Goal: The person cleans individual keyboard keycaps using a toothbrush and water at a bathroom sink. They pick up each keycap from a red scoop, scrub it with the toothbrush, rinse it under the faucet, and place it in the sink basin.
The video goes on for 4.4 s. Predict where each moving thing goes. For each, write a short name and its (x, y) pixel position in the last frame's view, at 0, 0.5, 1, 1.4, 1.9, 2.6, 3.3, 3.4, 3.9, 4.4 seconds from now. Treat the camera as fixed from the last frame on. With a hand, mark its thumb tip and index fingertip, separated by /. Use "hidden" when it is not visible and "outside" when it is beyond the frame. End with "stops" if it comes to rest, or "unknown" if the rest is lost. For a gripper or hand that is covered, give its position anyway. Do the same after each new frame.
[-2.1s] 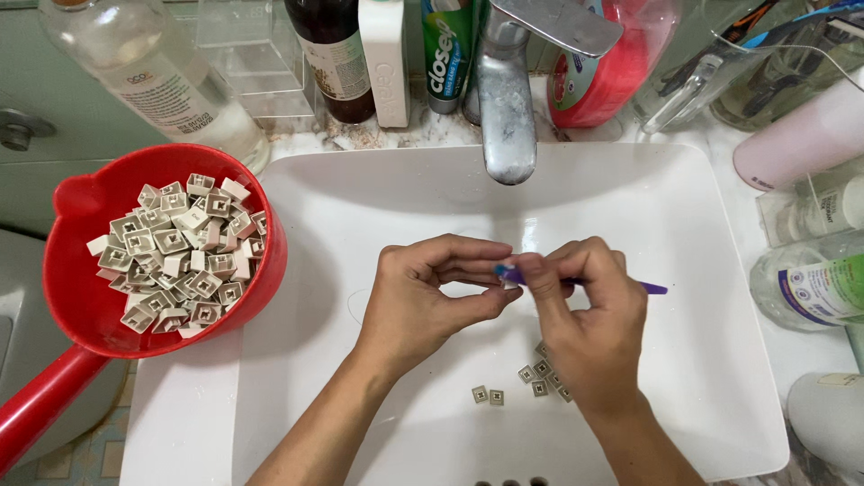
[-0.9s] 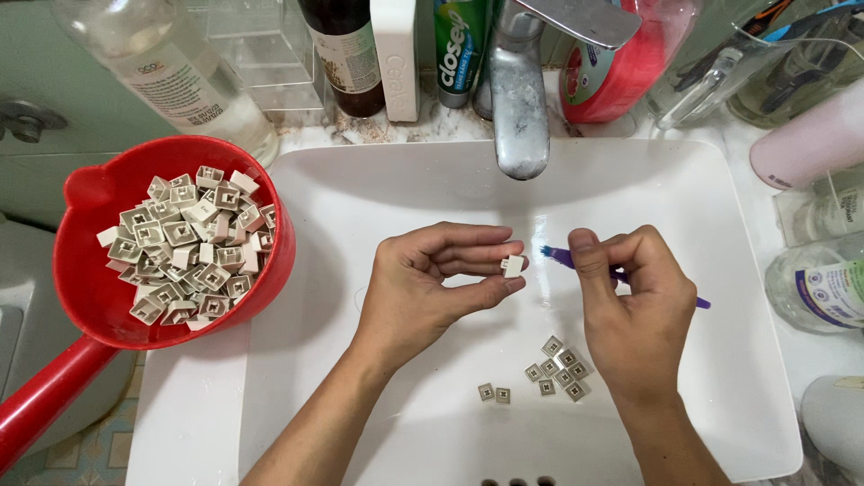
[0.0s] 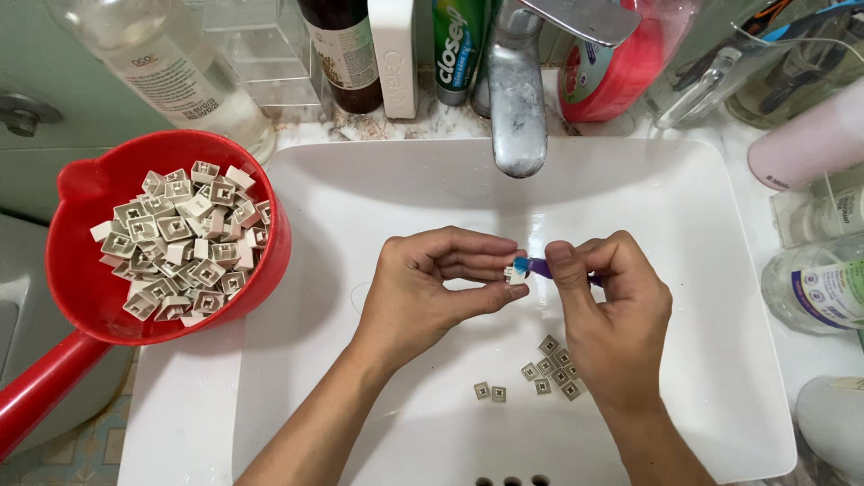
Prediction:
purple toothbrush: (540, 267) (532, 269) (527, 270) (535, 270) (524, 269) (550, 266) (538, 264) (521, 270) (539, 261) (533, 269)
left hand: (522, 293)/(513, 252) (523, 294)/(516, 254) (524, 294)/(518, 256) (515, 287)/(505, 249) (521, 293)/(512, 251) (512, 278)/(514, 239) (509, 279)/(505, 222) (513, 282)/(513, 232) (518, 284)/(519, 231) (514, 287)/(521, 256)
right hand: (559, 245)/(571, 279) (550, 245)/(566, 287) (547, 246)/(563, 288) (553, 248)/(570, 290) (545, 246)/(564, 288) (573, 237)/(580, 284) (559, 241)/(569, 276) (539, 252)/(552, 282) (563, 242)/(570, 278) (554, 247)/(561, 287)

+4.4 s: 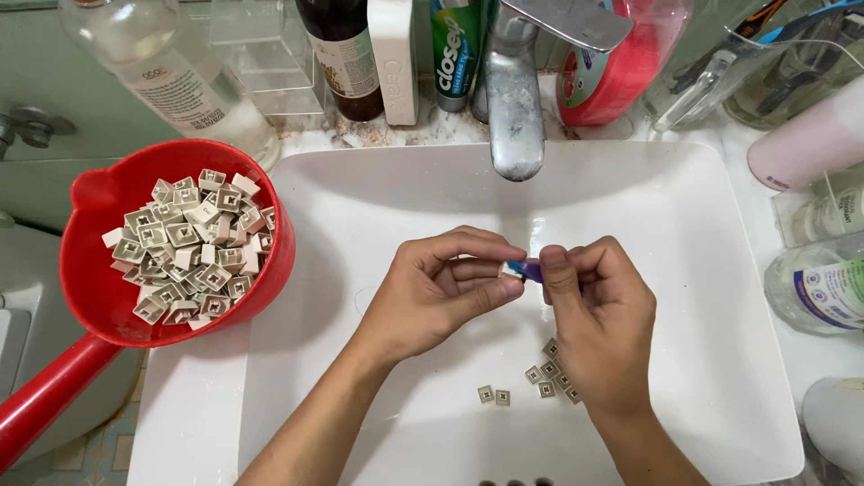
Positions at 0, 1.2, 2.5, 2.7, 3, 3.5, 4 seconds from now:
purple toothbrush: (533, 271) (584, 286) (580, 279) (581, 280) (581, 279) (548, 253) (573, 283)
left hand: (515, 290)/(521, 259) (521, 304)/(520, 279) (517, 299)/(520, 277) (514, 298)/(525, 282) (510, 298)/(530, 281) (510, 287)/(534, 255) (506, 292)/(537, 253)
right hand: (554, 250)/(562, 289) (545, 255)/(560, 293) (539, 250)/(554, 287) (536, 254)/(550, 285) (538, 253)/(555, 288) (569, 247)/(567, 258) (533, 268)/(543, 292)

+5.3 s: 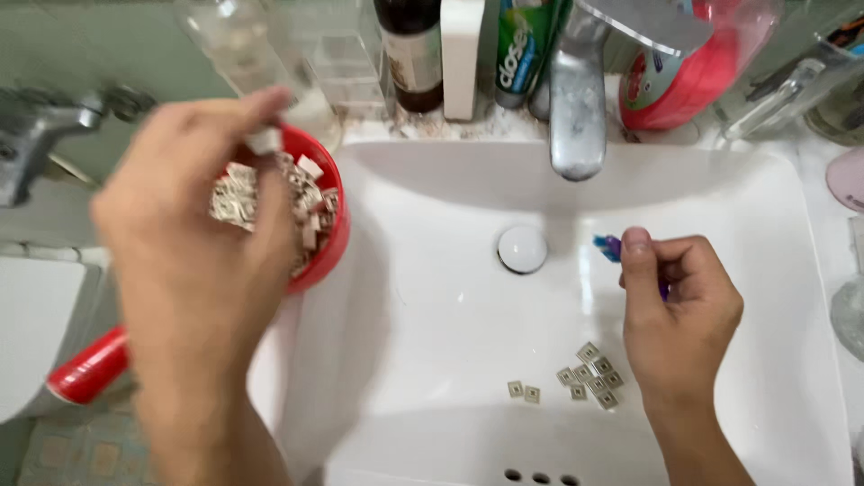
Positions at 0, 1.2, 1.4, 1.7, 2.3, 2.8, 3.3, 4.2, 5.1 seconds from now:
purple toothbrush: (614, 248) (624, 255) (641, 285) (632, 289) (564, 269) (566, 263) (573, 270) (618, 285) (565, 263)
cream keycap: (516, 389) (575, 277) (574, 280) (562, 270) (560, 252) (557, 260) (540, 237) (545, 257) (548, 257)
left hand: (258, 157)/(286, 93) (553, 285)/(584, 266) (557, 287)/(585, 265) (549, 277)/(579, 258) (548, 266)/(576, 250) (554, 269)/(582, 258) (525, 242)/(551, 231) (528, 258)/(566, 242) (551, 267)/(555, 253)
right hand: (637, 235)/(634, 266) (649, 240)/(639, 259) (598, 254)/(606, 280) (593, 255)/(598, 280) (581, 259)/(585, 284) (589, 255)/(588, 282) (592, 263)/(593, 292) (592, 246)/(600, 286) (590, 252)/(587, 293)

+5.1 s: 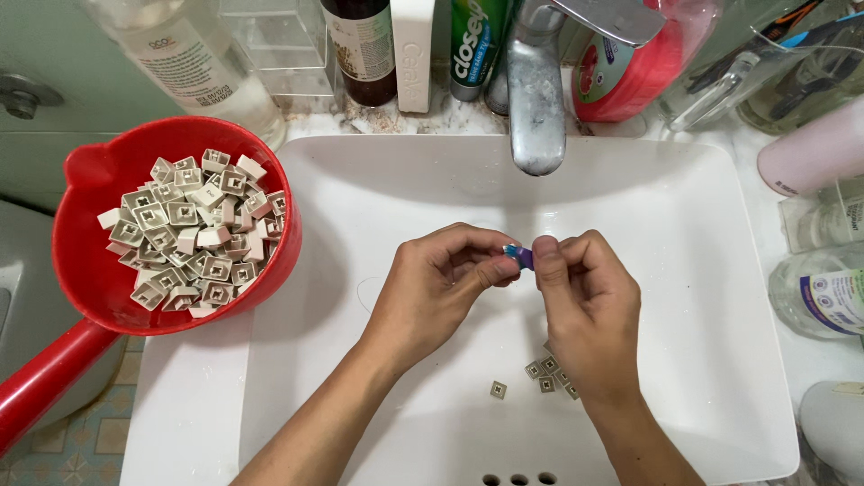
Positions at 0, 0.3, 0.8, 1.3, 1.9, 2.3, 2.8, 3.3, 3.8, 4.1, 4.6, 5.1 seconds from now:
purple toothbrush: (525, 257) (523, 263) (558, 298) (518, 261) (527, 242) (548, 230) (575, 225) (523, 254) (522, 250) (522, 249) (526, 256) (526, 262)
cream keycap: (498, 390) (498, 390) (498, 390) (498, 390) (498, 390) (498, 390) (505, 340) (516, 267) (511, 260) (511, 258) (504, 247) (507, 249)
left hand: (511, 261)/(515, 247) (507, 257)/(508, 241) (495, 239)/(517, 236) (490, 239)/(518, 231) (495, 246)/(509, 230) (171, 245)/(171, 163) (484, 391)/(505, 393) (512, 282)/(525, 251) (514, 275)/(526, 244) (518, 272)/(514, 244) (509, 267)/(505, 236) (503, 262)/(515, 232)
right hand: (549, 244)/(547, 286) (540, 251)/(550, 294) (523, 265)/(528, 289) (534, 265)/(539, 279) (540, 246)/(547, 267) (563, 233)/(568, 256) (589, 223)/(588, 250) (542, 249)/(549, 263) (539, 255)/(551, 272) (540, 258)/(552, 274) (544, 260)/(556, 284) (545, 262)/(557, 292)

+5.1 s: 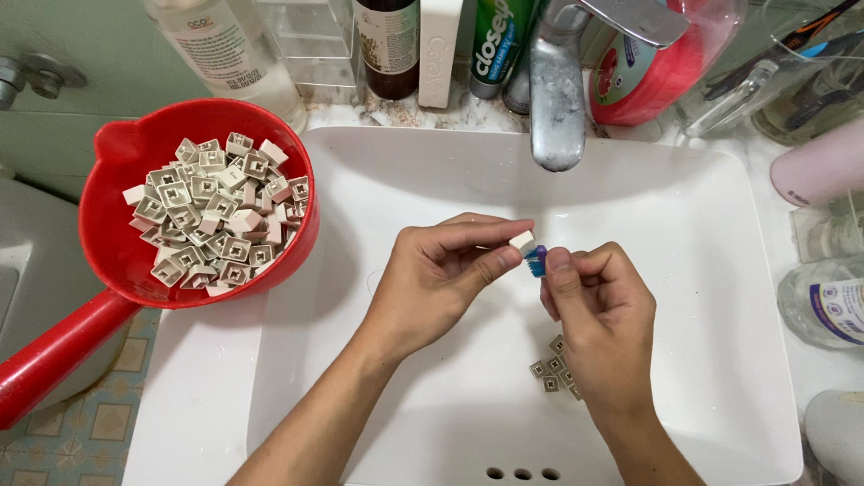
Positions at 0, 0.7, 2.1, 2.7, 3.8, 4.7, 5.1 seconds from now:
purple toothbrush: (539, 258) (539, 247) (589, 245) (627, 246) (599, 227) (552, 233) (555, 232)
cream keycap: (539, 369) (539, 369) (539, 369) (539, 369) (520, 222) (532, 232) (541, 247)
left hand: (517, 256)/(530, 227) (526, 266)/(527, 239) (510, 249)/(540, 225) (292, 193)/(257, 146) (508, 231)/(530, 208) (534, 255)/(534, 217) (539, 274)/(537, 239)
right hand: (558, 258)/(568, 289) (560, 251)/(569, 273) (609, 246)/(607, 259) (655, 221)/(648, 237) (609, 233)/(610, 227) (563, 252)/(559, 258) (565, 248)/(563, 256)

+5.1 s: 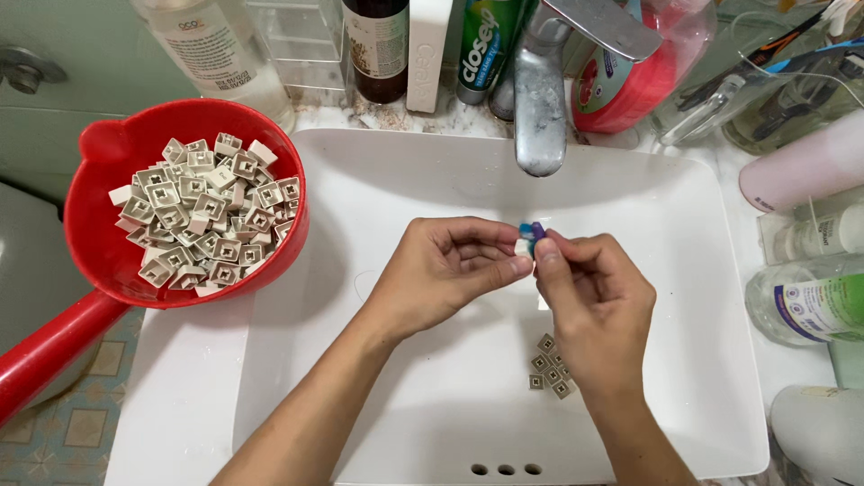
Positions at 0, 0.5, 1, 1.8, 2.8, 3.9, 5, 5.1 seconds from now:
purple toothbrush: (536, 234) (527, 245) (530, 243) (528, 244) (541, 250) (537, 257) (543, 249) (531, 263)
left hand: (521, 274)/(519, 241) (523, 268)/(517, 243) (528, 271)/(527, 248) (519, 272)/(526, 242) (506, 252)/(519, 221) (516, 264)/(530, 241) (503, 248)/(523, 232) (502, 247)/(523, 240)
right hand: (546, 249)/(544, 257) (539, 257)/(543, 275) (541, 258)/(544, 272) (539, 254)/(536, 270) (554, 260)/(556, 279) (549, 267)/(550, 276) (554, 265)/(555, 262) (542, 276)/(543, 278)

